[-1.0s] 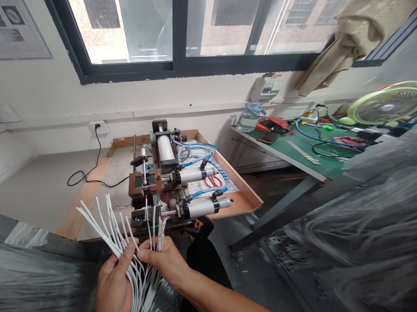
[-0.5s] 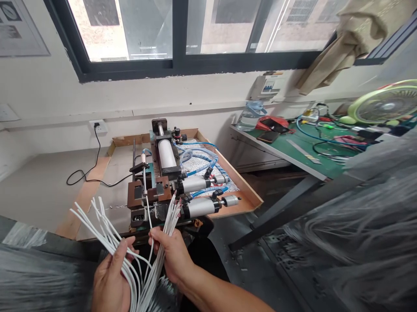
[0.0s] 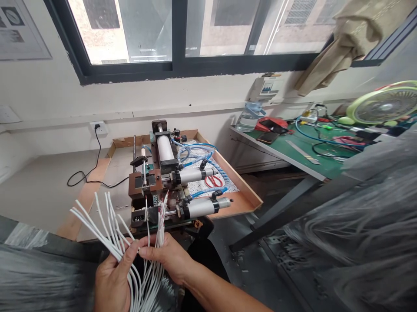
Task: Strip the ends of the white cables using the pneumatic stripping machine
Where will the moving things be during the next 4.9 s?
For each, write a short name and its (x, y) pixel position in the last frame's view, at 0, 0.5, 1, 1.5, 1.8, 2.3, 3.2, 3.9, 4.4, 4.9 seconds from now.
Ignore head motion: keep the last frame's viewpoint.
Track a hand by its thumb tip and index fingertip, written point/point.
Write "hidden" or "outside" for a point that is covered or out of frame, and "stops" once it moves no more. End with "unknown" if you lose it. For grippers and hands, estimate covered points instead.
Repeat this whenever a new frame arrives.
bundle of white cables: (138, 270) (139, 273) (137, 275) (137, 278) (138, 279) (138, 277) (143, 277) (140, 285) (141, 287) outside
left hand: (133, 246)/(132, 241) (132, 247)/(134, 247) (129, 246)/(130, 247) (121, 243)/(126, 235) (121, 242)/(125, 238) (127, 244)/(129, 239) (137, 251)/(138, 246) (130, 255)/(134, 252) (129, 255)/(134, 252) (129, 264)/(130, 254)
right hand: (141, 253)/(138, 250) (156, 234)/(154, 248) (144, 252)/(142, 248) (153, 236)/(152, 240) (156, 234)/(153, 236) (151, 230)/(150, 234) (155, 231)/(155, 244) (149, 251)/(148, 255) (152, 244)/(148, 250) (151, 291)/outside

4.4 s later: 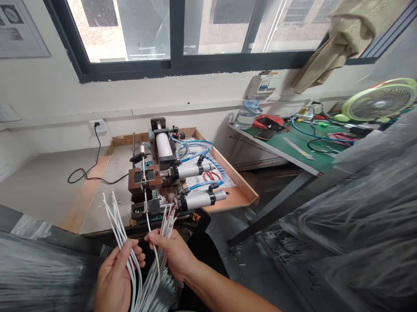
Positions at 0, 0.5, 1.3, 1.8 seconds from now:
bundle of white cables: (141, 272) (137, 299) outside outside
left hand: (130, 244)/(134, 242) (130, 251)/(131, 243) (149, 275)/(151, 261) (144, 270)/(144, 259)
right hand: (151, 233)/(147, 239) (151, 275)/(144, 300) (157, 292)/outside (159, 288)/outside

